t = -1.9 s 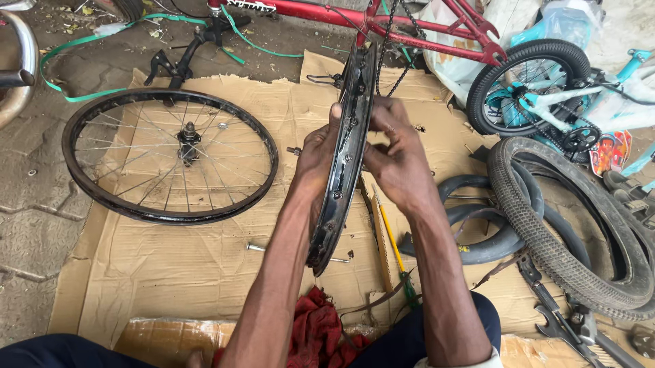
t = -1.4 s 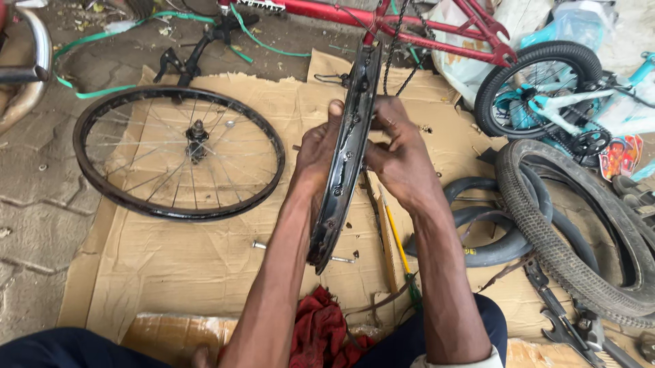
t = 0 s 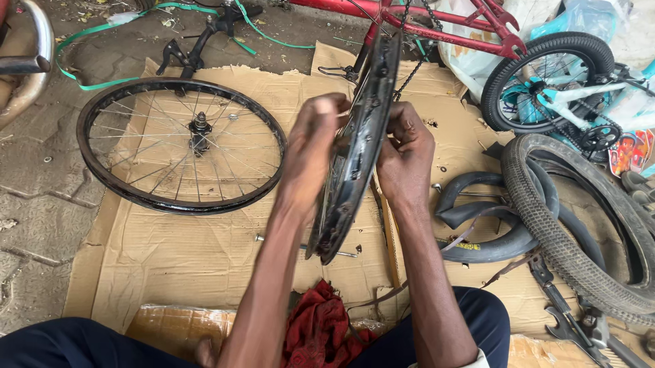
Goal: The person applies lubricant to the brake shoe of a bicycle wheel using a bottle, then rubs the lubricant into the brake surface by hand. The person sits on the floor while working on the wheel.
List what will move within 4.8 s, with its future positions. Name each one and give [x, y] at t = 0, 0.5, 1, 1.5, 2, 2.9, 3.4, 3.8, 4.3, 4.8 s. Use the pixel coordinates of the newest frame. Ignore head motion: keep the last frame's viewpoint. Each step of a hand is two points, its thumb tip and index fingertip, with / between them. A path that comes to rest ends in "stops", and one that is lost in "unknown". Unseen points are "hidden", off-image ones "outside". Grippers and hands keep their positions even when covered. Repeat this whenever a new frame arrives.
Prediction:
black spoked bicycle wheel without tire: [354, 146] [346, 156] [335, 160] [351, 162] [359, 159] [357, 156] [349, 147] [350, 150] [358, 156] [360, 157]
left hand: [329, 106]/[346, 105] [361, 169]/[348, 69] [376, 148]/[331, 67] [398, 154]/[343, 76] [400, 146]/[352, 83] [400, 132]/[352, 77] [396, 126]/[346, 73] [394, 126]/[350, 74] [401, 128]/[354, 77] [410, 116]/[355, 68]
right hand: [367, 131]/[370, 123] [363, 127]/[361, 116] [351, 130]/[339, 120] [352, 135]/[362, 117] [352, 124]/[356, 113] [369, 114]/[373, 119] [368, 120]/[357, 111] [379, 98]/[364, 91] [373, 119]/[385, 121] [394, 107]/[380, 119]

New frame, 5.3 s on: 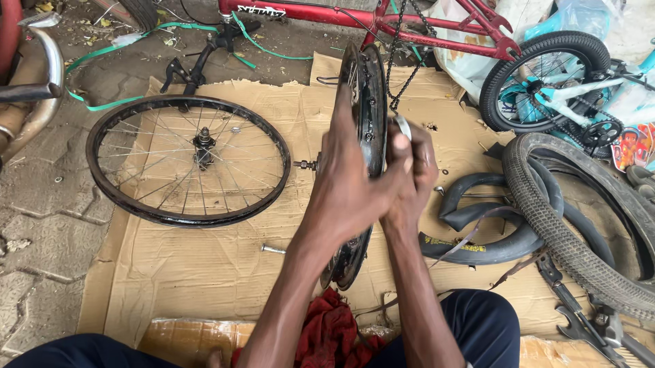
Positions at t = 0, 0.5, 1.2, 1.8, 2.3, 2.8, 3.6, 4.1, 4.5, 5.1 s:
black spoked bicycle wheel without tire: [360, 164] [358, 170] [360, 169] [360, 169] [361, 166] [354, 167] [341, 163] [345, 163] [358, 166] [348, 163]
round silver spoke wrench: [403, 128] hidden hidden hidden hidden hidden [381, 145] hidden hidden hidden
left hand: [409, 161]/[345, 81] [384, 156]/[344, 88] [390, 145]/[359, 106] [394, 125]/[351, 96] [343, 101]/[351, 119] [331, 97]/[349, 134] [357, 202]/[330, 129] [359, 203]/[325, 127] [387, 202]/[349, 123] [367, 203]/[350, 124]
right hand: [390, 139]/[387, 133] [345, 160]/[354, 140] [368, 127]/[359, 121] [372, 133]/[366, 125] [367, 154]/[366, 125] [368, 149]/[354, 141] [370, 160]/[396, 132] [353, 163]/[354, 133] [366, 149]/[376, 123] [374, 132]/[358, 140]

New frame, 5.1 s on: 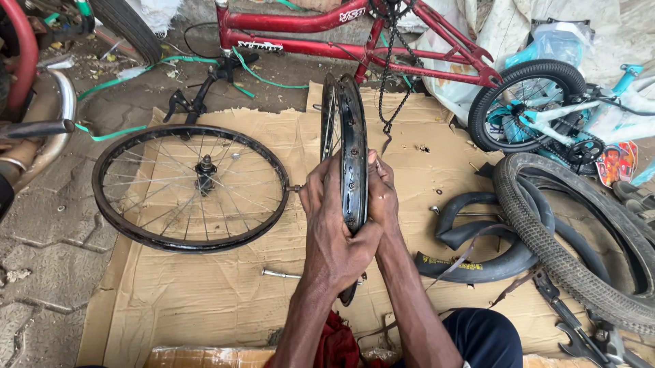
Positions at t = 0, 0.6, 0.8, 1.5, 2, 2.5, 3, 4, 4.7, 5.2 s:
black spoked bicycle wheel without tire: [347, 187] [357, 185] [359, 185] [363, 184] [358, 179] [357, 193] [360, 192] [362, 189] stops
left hand: [366, 224]/[348, 152] [377, 218]/[351, 153] [380, 225]/[356, 162] [390, 223]/[362, 160] [393, 214]/[349, 152] [392, 204]/[349, 137] [394, 202]/[341, 139] [402, 200]/[362, 147] [397, 193]/[361, 143] [411, 194]/[353, 132]
right hand: [370, 157]/[355, 164] [360, 175]/[361, 156] [372, 156]/[357, 147] [375, 162]/[370, 155] [372, 187]/[372, 164] [369, 172]/[369, 160] [373, 164]/[353, 146] [383, 155]/[365, 149] [373, 173]/[374, 139] [377, 175]/[375, 161]

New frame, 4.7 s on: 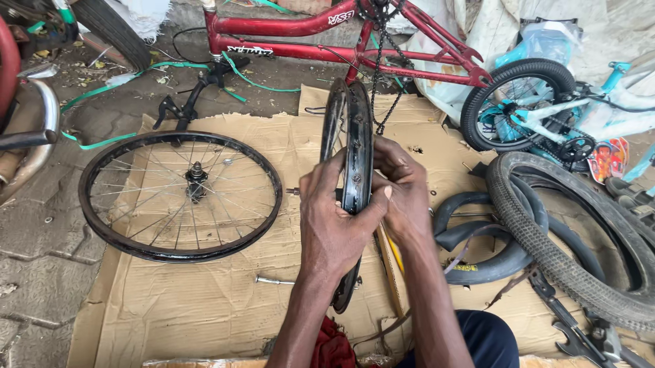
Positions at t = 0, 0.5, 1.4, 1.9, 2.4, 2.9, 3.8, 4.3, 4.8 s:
black spoked bicycle wheel without tire: [349, 192] [350, 190] [348, 191] [351, 182] [351, 177] [353, 179] [345, 193] [351, 191] [351, 185]
left hand: [386, 198]/[348, 148] [400, 198]/[340, 136] [389, 176]/[359, 147] [383, 161]/[353, 139] [382, 159]/[342, 126] [384, 164]/[348, 135] [368, 199]/[331, 136] [375, 196]/[339, 146] [377, 185]/[316, 132]
right hand: [362, 177]/[362, 142] [367, 178]/[365, 164] [363, 163]/[356, 156] [362, 150]/[356, 137] [364, 159]/[355, 154] [369, 163]/[362, 148] [339, 193]/[357, 167] [367, 161]/[354, 161] [361, 163]/[348, 147]

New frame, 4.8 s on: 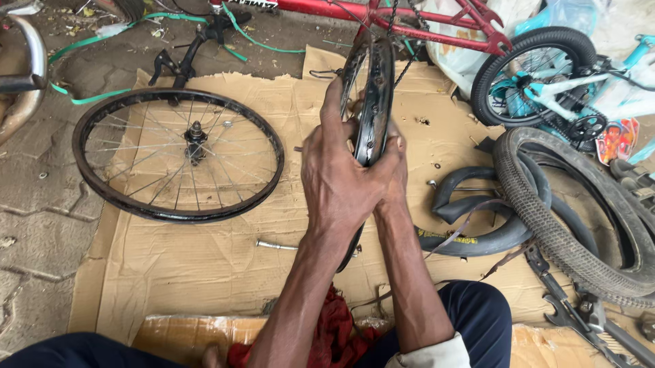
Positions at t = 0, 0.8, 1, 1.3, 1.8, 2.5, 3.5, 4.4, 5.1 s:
black spoked bicycle wheel without tire: [363, 149] [361, 153] [365, 149] [353, 160] [355, 161] [364, 158] [354, 153] [363, 155] [361, 152]
left hand: [393, 148]/[333, 86] [400, 163]/[356, 108] [382, 189]/[356, 115] [387, 157]/[350, 88] [392, 153]/[346, 84] [403, 159]/[361, 90] [371, 179]/[343, 104] [394, 166]/[363, 97] [394, 155]/[329, 95]
right hand: [374, 128]/[361, 110] [368, 132]/[372, 125] [386, 138]/[393, 119] [354, 153]/[362, 122] [385, 129]/[378, 113] [382, 120]/[371, 118] [364, 161]/[368, 125] [370, 142]/[372, 130] [381, 126]/[364, 113]

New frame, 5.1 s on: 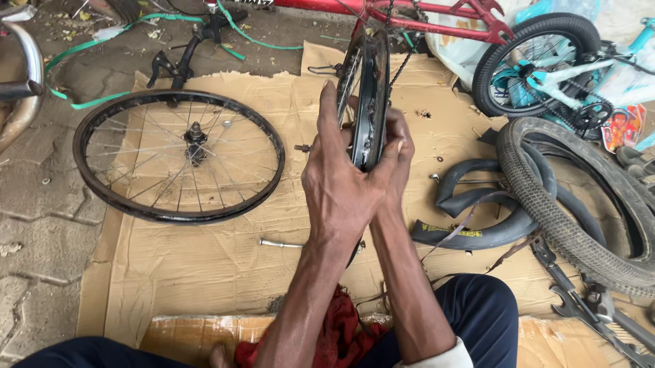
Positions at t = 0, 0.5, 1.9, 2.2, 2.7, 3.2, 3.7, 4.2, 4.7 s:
black spoked bicycle wheel without tire: [361, 146] [367, 154] [359, 151] [362, 148] [357, 144] [355, 140] [347, 142] [337, 146] [348, 156]
left hand: [395, 148]/[327, 89] [396, 146]/[340, 97] [378, 168]/[353, 92] [386, 155]/[329, 90] [383, 157]/[340, 90] [388, 138]/[356, 81] [366, 181]/[329, 96] [351, 163]/[329, 77] [365, 167]/[332, 92]
right hand: [381, 118]/[364, 105] [377, 104]/[371, 103] [374, 115]/[367, 114] [374, 98]/[372, 93] [385, 101]/[367, 106] [370, 128]/[370, 118] [375, 136]/[385, 118] [371, 126]/[377, 110] [356, 119]/[347, 105]

